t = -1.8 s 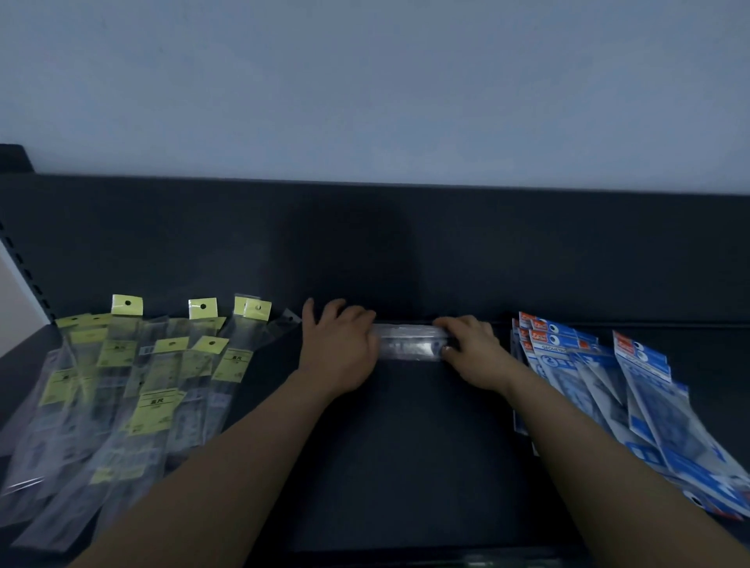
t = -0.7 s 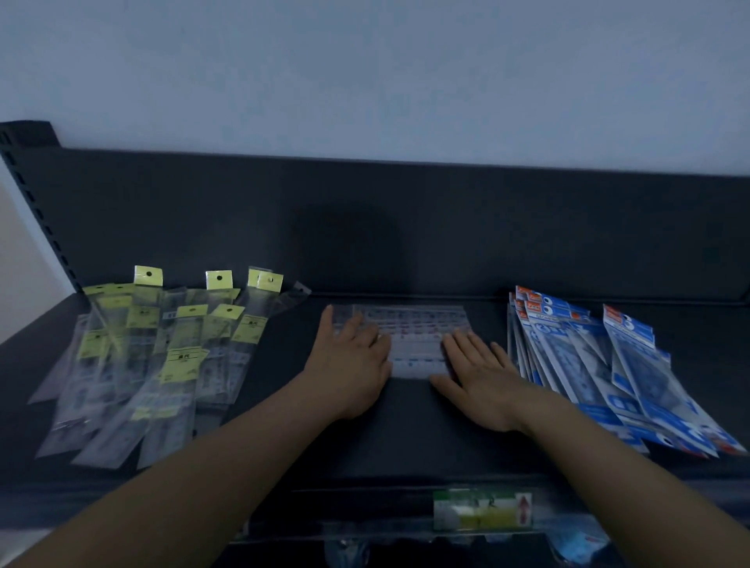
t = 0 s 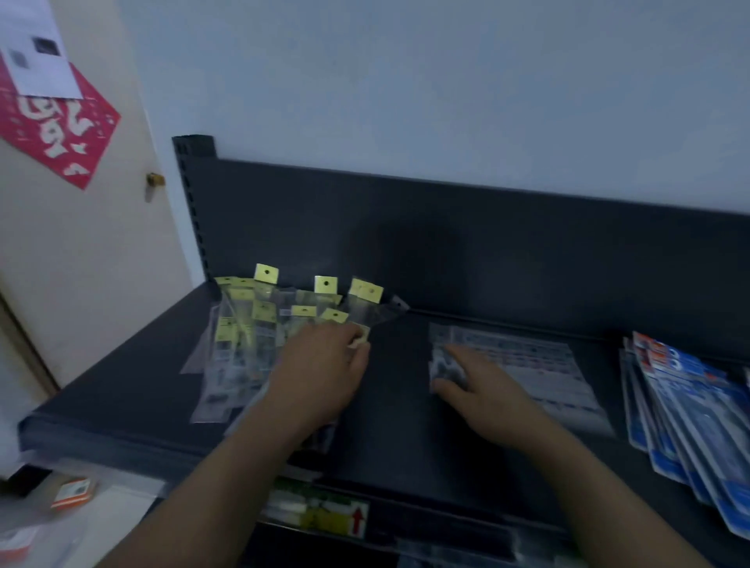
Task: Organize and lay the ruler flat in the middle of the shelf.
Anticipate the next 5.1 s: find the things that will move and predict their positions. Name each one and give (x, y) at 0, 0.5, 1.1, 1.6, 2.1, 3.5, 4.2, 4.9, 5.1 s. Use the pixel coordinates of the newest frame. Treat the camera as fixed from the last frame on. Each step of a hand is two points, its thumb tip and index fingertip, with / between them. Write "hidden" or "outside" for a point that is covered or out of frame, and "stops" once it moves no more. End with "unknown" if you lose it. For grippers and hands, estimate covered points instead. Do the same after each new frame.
bunch of clear-sleeved rulers: hidden hidden hidden hidden hidden (230, 302) (192, 310) (189, 323) (191, 323)
pile of yellow-tagged rulers: (252, 351) (286, 352) (236, 346) (236, 346) (210, 347) (263, 353) (250, 350) stops
yellow-tagged ruler: (262, 314) (257, 312) (251, 278) (229, 291) (197, 342) hidden hidden hidden hidden
yellow-tagged ruler: (324, 346) (324, 346) (345, 339) (302, 337) hidden hidden hidden hidden hidden
left hand: (369, 337)/(364, 333) (280, 334)/(246, 330) (229, 307)/(241, 315) (208, 319)/(219, 305) (180, 338)/(174, 341) (233, 306)/(225, 310) (183, 316)/(206, 309) (186, 324)/(202, 318) (187, 325)/(204, 318)
right hand: (431, 378)/(438, 339) (276, 354)/(331, 325) (337, 325)/(331, 321) (292, 325)/(304, 321) (247, 339)/(262, 352) (301, 308)/(302, 307) (256, 337)/(251, 320) (256, 334)/(255, 312) (267, 330)/(262, 315)

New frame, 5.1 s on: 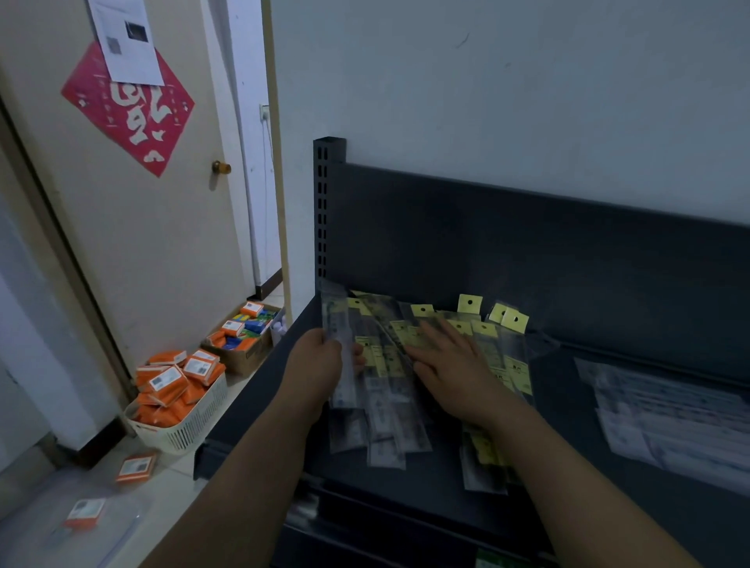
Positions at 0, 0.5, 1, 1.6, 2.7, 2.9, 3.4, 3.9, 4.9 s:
bunch of clear-sleeved rulers: (340, 345) (338, 343) (328, 355) (328, 306) (395, 347) (401, 357) (325, 320) (313, 346) (351, 333)
pile of yellow-tagged rulers: (408, 381) (404, 376) (392, 391) (392, 391) (392, 391) (392, 391) (392, 391) (389, 372) (417, 397)
clear-sleeved ruler: hidden hidden (406, 349) (404, 332) (442, 356) (431, 358) hidden hidden hidden
left hand: (337, 347)/(352, 340) (331, 339)/(350, 331) (326, 353)/(343, 350) (339, 281)/(349, 298) (420, 324)/(435, 352) (436, 374)/(442, 368) (348, 318)/(351, 325) (339, 349)/(348, 339) (377, 343)/(369, 360)
right hand: (415, 357)/(400, 338) (384, 389)/(405, 370) (416, 360)/(439, 384) (445, 346)/(427, 348) (480, 326)/(476, 298) (459, 322)/(463, 289) (389, 391)/(408, 379) (410, 385)/(407, 360) (485, 371)/(453, 354)

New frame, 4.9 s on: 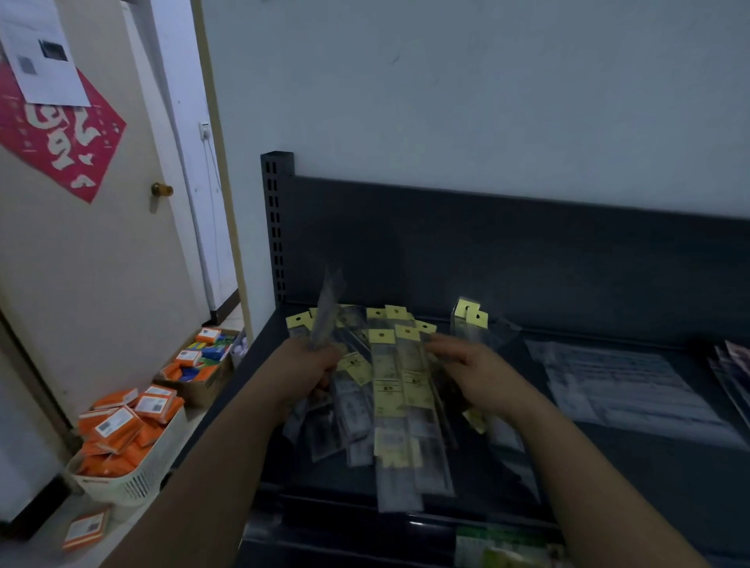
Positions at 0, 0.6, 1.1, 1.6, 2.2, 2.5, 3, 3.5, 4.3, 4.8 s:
bunch of clear-sleeved rulers: (316, 340) (332, 337) (330, 341) (319, 330) (346, 326) (348, 329) (346, 331) (343, 330) (333, 339) (395, 333)
clear-sleeved ruler: hidden hidden hidden (467, 342) (459, 342) (454, 342) (448, 342) (447, 351) (429, 342) (416, 333)
left hand: (344, 347)/(337, 365) (371, 371)/(339, 350) (382, 373)/(332, 349) (364, 336)/(339, 341) (387, 341)/(367, 352) (388, 342)/(369, 349) (388, 344)/(369, 350) (385, 346)/(367, 349) (375, 344)/(365, 353) (385, 299)/(409, 311)
right hand: (447, 361)/(417, 349) (483, 374)/(455, 366) (464, 369)/(461, 384) (479, 376)/(469, 372) (470, 368)/(474, 366) (434, 386)/(436, 354) (456, 365)/(460, 353) (423, 360)/(448, 372) (431, 364)/(449, 358) (411, 327)/(409, 328)

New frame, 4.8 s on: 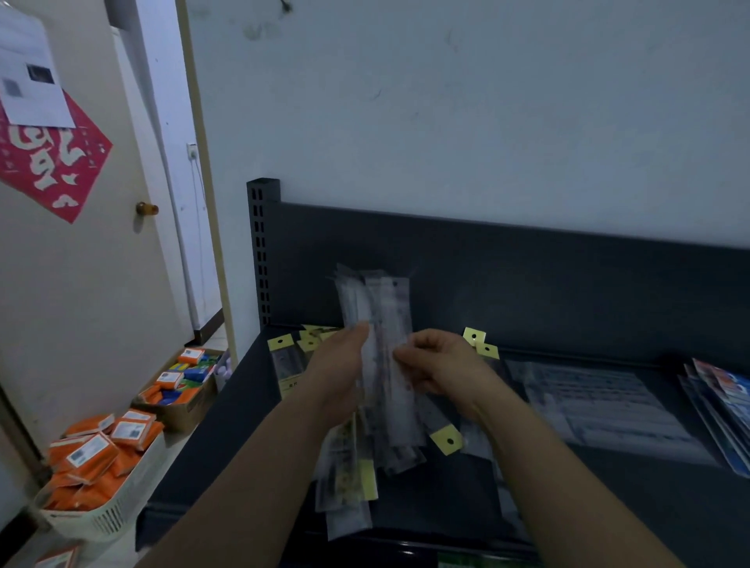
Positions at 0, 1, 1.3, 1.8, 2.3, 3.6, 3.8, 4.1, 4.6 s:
bunch of clear-sleeved rulers: (377, 357) (503, 369) (652, 433) (655, 453) (693, 476) (705, 483) (678, 478) stops
yellow-tagged ruler: hidden hidden (493, 403) (493, 403) (493, 403) (493, 403) (493, 403) (494, 398) (451, 359)
clear-sleeved ruler: hidden hidden hidden hidden (505, 485) (505, 485) (505, 481) (506, 475) (452, 416)
left hand: (367, 324)/(391, 335) (453, 329)/(433, 316) (579, 379)/(553, 345) (594, 448)/(577, 412) (588, 450)/(576, 422) (600, 438)/(571, 406) (521, 411)/(492, 398) (522, 425)/(485, 404) (464, 371)/(448, 382)
right hand: (393, 351)/(392, 352) (523, 403)/(503, 383) (671, 440)/(633, 429) (662, 474)/(634, 417) (716, 503)/(673, 445) (704, 462)/(689, 419) (659, 441)/(647, 394) (597, 421)/(585, 381) (539, 404)/(528, 392)

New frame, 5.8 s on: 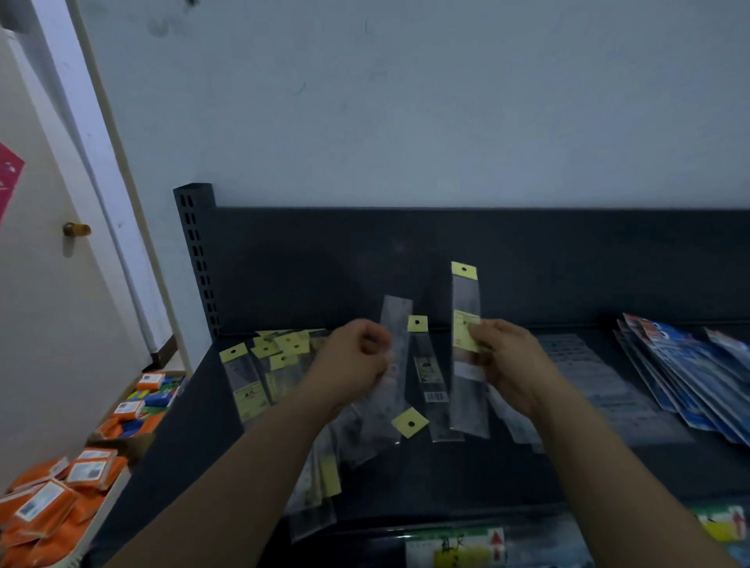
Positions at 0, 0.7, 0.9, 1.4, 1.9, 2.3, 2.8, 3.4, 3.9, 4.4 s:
yellow-tagged ruler: (468, 349) (485, 382) (494, 386) (515, 396) (495, 395) (505, 393) (442, 365) (323, 366) (318, 366) (313, 375)
yellow-tagged ruler: (430, 378) (430, 378) (430, 378) (430, 378) (430, 378) (430, 378) (430, 378) (433, 376) (424, 379) (331, 355)
clear-sleeved ruler: (388, 369) (528, 389) (586, 394) (601, 439) (612, 450) (611, 451) (603, 455) stops
left hand: (385, 355)/(392, 344) (490, 379)/(497, 385) (502, 385)/(509, 386) (519, 389)/(520, 401) (494, 386)/(506, 389) (508, 385)/(513, 398) (444, 355)/(449, 362) (322, 350)/(337, 354) (323, 371)/(333, 360) (339, 376)/(342, 366)
right hand: (468, 328)/(457, 331) (541, 357)/(536, 339) (614, 375)/(610, 350) (658, 424)/(662, 411) (648, 447)/(623, 404) (658, 439)/(648, 397) (623, 408)/(616, 369) (420, 391)/(437, 386) (425, 400)/(445, 390) (368, 367)/(367, 364)

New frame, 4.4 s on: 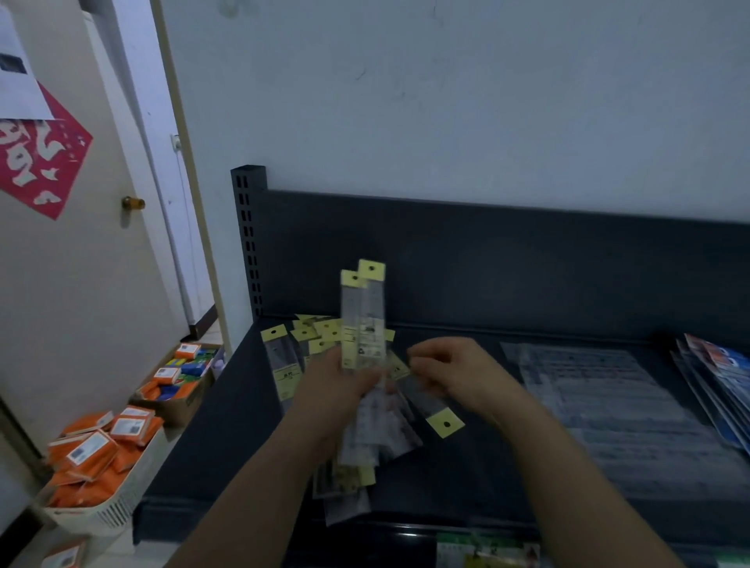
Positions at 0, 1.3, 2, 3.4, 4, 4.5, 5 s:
yellow-tagged ruler: (353, 363) (367, 346) (304, 366) (314, 381) (311, 374) (325, 385) (323, 381)
yellow-tagged ruler: (371, 345) (376, 329) hidden hidden hidden hidden hidden
yellow-tagged ruler: (420, 396) (377, 393) hidden hidden hidden hidden hidden
yellow-tagged ruler: hidden hidden (353, 398) (407, 382) (325, 371) hidden hidden
yellow-tagged ruler: hidden hidden hidden hidden (382, 394) (401, 378) (333, 381)
left hand: (379, 367)/(382, 357) (386, 384)/(388, 365) (314, 363)/(334, 358) (321, 386)/(344, 377) (337, 382)/(347, 368) (351, 382)/(356, 379) (341, 385)/(358, 372)
right hand: (407, 362)/(406, 358) (432, 326)/(429, 325) (399, 370)/(412, 388) (400, 379)/(429, 393) (378, 405)/(397, 388) (403, 368)/(396, 389) (404, 395)/(423, 395)

